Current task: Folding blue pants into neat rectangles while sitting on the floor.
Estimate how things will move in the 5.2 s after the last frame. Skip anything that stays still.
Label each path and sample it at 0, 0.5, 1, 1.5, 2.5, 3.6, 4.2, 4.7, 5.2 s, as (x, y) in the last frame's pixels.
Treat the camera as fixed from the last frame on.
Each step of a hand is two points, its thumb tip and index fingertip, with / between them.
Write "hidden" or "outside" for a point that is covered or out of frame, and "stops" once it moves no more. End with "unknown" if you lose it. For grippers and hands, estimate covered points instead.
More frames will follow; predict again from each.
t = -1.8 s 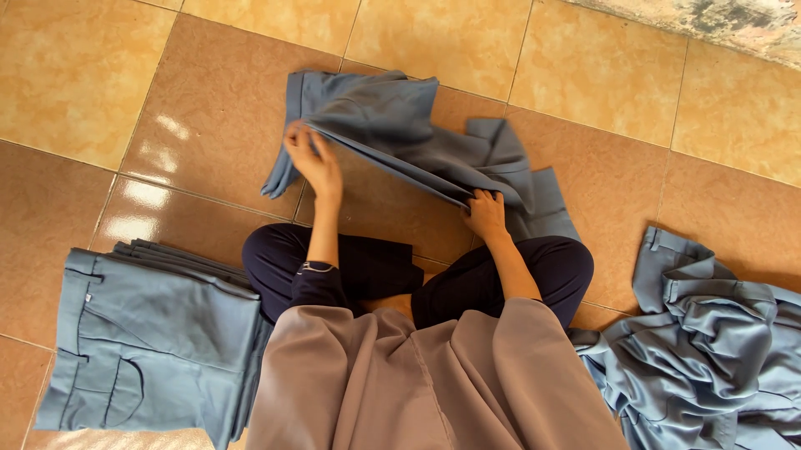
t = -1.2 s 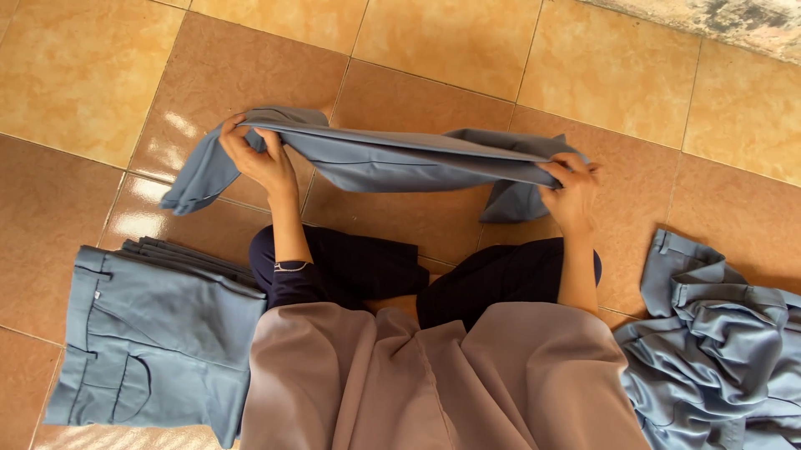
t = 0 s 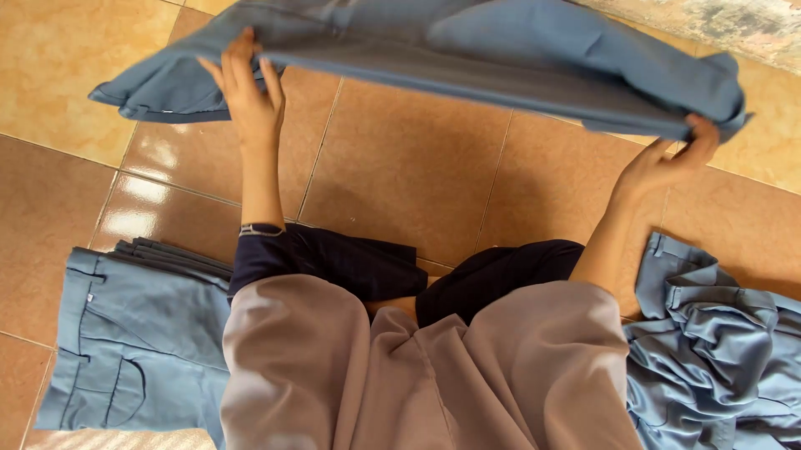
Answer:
blue-gray pants: (425, 48) (420, 149) (426, 150) (373, 137) (328, 138) stops
left hand: (265, 57)/(250, 32) (355, 182)/(351, 179) (403, 206)/(403, 167) (325, 172)/(316, 154) (346, 186)/(343, 164) (353, 199)/(333, 164) (355, 198)/(336, 163) (348, 196)/(346, 165) (329, 188)/(332, 182)
right hand: (677, 130)/(690, 116) (558, 198)/(559, 195) (540, 202)/(544, 197) (508, 216)/(524, 172) (536, 183)/(545, 180) (542, 160)/(544, 174) (543, 117)/(554, 118) (566, 146)/(583, 147) (545, 206)/(549, 204)

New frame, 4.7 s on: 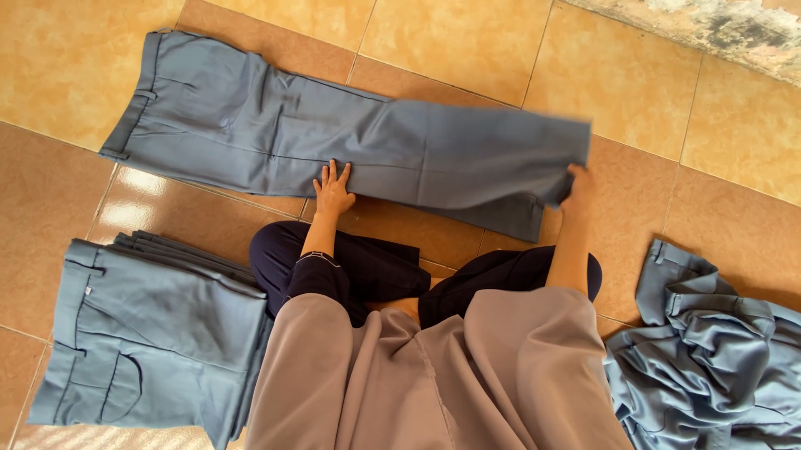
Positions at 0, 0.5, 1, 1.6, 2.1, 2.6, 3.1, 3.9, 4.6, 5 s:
blue-gray pants: (332, 138) (332, 138) (331, 136) (329, 137) (354, 148) (350, 146) (351, 146) (379, 156) (354, 145) (344, 144)
left hand: (349, 195)/(348, 164) (331, 186)/(334, 180) (327, 181)/(325, 177) (320, 183)/(324, 174) (344, 182)/(320, 162) (367, 191)/(324, 161) (367, 190)/(324, 161) (359, 178)/(347, 180) (457, 193)/(450, 189) (398, 173)/(398, 167)
right hand: (569, 156)/(585, 157) (543, 214)/(547, 212) (544, 206)/(546, 210) (529, 205)/(541, 208) (576, 205)/(588, 198) (567, 204)/(579, 202) (562, 190)/(578, 182) (545, 173)/(553, 173) (452, 212)/(457, 199) (496, 196)/(506, 183)

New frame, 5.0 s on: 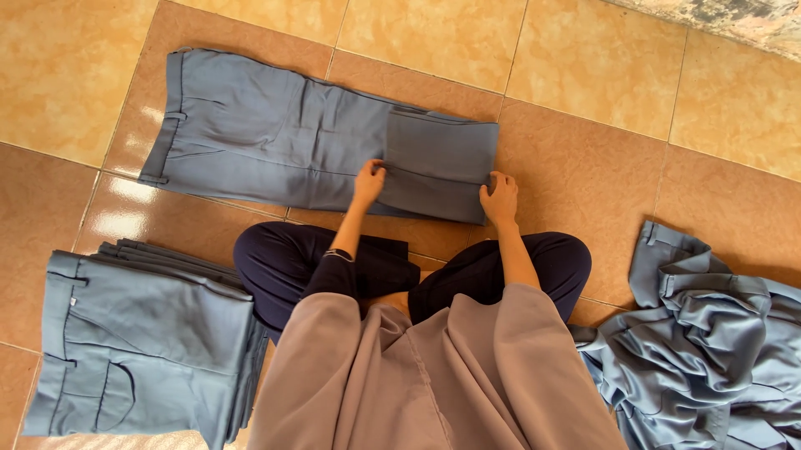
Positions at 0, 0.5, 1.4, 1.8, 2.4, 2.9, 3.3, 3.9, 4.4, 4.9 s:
blue-gray pants: (325, 144) (306, 142) (389, 146) (387, 145) (435, 150) (427, 158) (411, 158) (401, 157) (383, 154) (376, 155)
left hand: (383, 169)/(382, 163) (311, 171)/(300, 163) (338, 175)/(321, 156) (340, 180)/(305, 157) (349, 181)/(340, 169) (357, 183)/(354, 175) (360, 182)/(357, 177) (421, 184)/(413, 170) (335, 160)/(331, 146) (359, 186)/(341, 157)
right hand: (482, 187)/(491, 173) (447, 197)/(457, 186) (552, 176)/(547, 195) (527, 187)/(530, 204) (590, 176)/(572, 167) (502, 168)/(512, 159) (443, 199)/(440, 187) (421, 215)/(424, 187) (445, 192)/(459, 169) (453, 204)/(432, 181)

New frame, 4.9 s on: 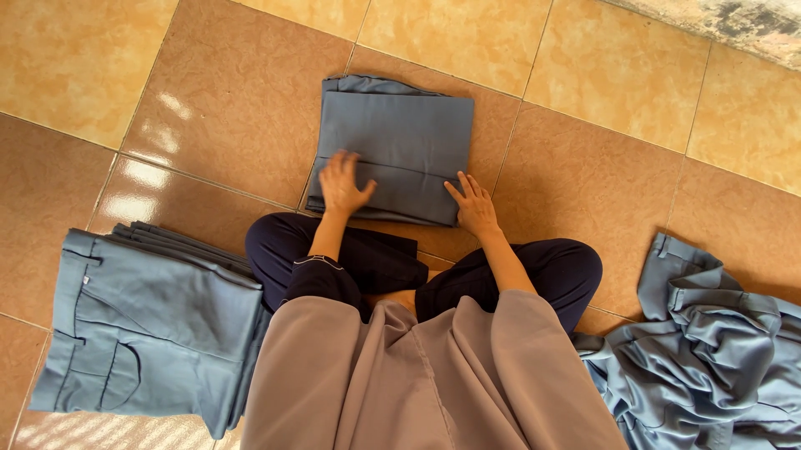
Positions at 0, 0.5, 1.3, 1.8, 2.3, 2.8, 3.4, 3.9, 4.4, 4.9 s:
blue-gray pants: (392, 153) (413, 145) (431, 145) stops
left hand: (373, 182)/(357, 152) (355, 172)/(353, 145) (377, 190)/(361, 158) (381, 192)/(364, 177) (378, 191)/(362, 173) (385, 181)/(378, 170) (383, 174)/(382, 183) (379, 184)/(371, 194) (377, 184)/(367, 187) (377, 185)/(367, 188)
right hand: (466, 206)/(446, 182) (429, 219)/(440, 212) (469, 200)/(490, 189) (464, 196)/(469, 193) (466, 193)/(468, 188) (468, 191)/(470, 180) (474, 184)/(473, 178) (469, 194)/(468, 189) (467, 195)/(471, 190) (467, 196)/(477, 193)

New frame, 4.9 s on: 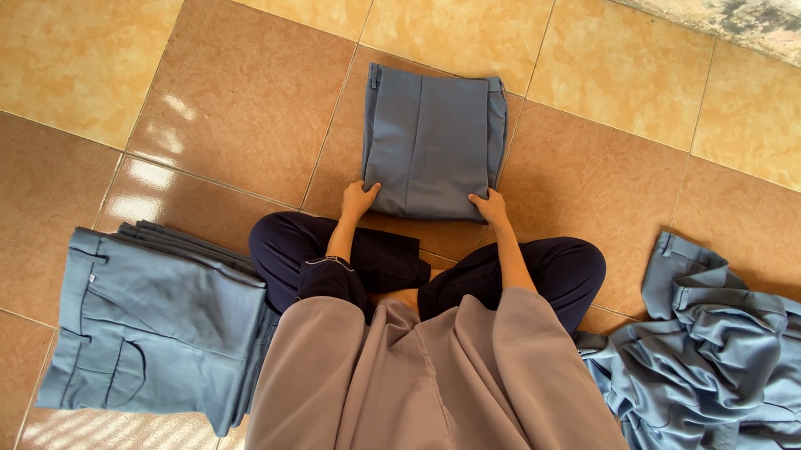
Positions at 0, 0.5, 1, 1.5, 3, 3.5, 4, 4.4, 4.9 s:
blue-gray pants: (433, 144) (431, 147) (458, 146) (462, 147) (452, 155) (444, 152) (444, 162) (441, 167) (451, 158)
left hand: (378, 185)/(368, 189) (393, 188)/(383, 159) (457, 188)/(439, 170) (383, 165)/(391, 170) (387, 145)/(380, 139) (381, 158)/(370, 157) (398, 167)/(384, 163) (405, 156)/(388, 161) (392, 143)/(374, 147)
right hand: (468, 196)/(478, 192) (472, 193)/(497, 184) (498, 164)/(504, 142) (393, 198)/(400, 184) (506, 174)/(509, 167) (486, 181)/(501, 175) (489, 171)/(502, 177) (489, 173)/(494, 173) (517, 165)/(520, 156)

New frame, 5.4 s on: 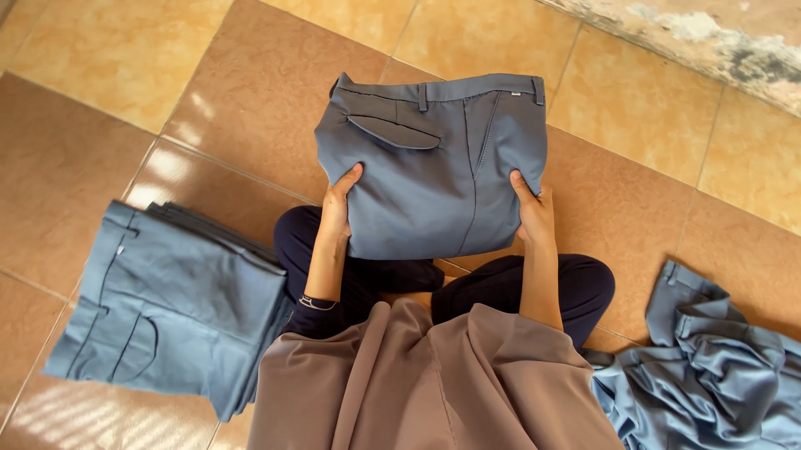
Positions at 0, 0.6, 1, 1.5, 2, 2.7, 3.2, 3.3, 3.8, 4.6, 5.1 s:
blue-gray pants: (432, 167) (272, 218) (163, 313) (167, 341) (176, 333) (175, 337) (181, 327) (179, 328) (183, 326) (162, 336) (163, 334)
left hand: (360, 163)/(342, 165) (199, 272)/(193, 265) (99, 403)/(101, 391) (141, 410)/(152, 410) (185, 409)/(174, 403) (120, 395)/(127, 398) (138, 384)/(141, 396) (138, 394)/(152, 396) (183, 390)/(186, 391) (172, 341)/(134, 357) (169, 337)/(141, 352)
right hand: (516, 174)/(515, 164) (339, 189)/(338, 191) (205, 260)/(212, 268) (191, 310)/(197, 283) (221, 300)/(230, 285) (244, 306)/(231, 283) (229, 299)/(233, 276) (205, 278)/(213, 272) (202, 276)/(202, 268) (174, 332)/(152, 308) (172, 329)/(149, 303)

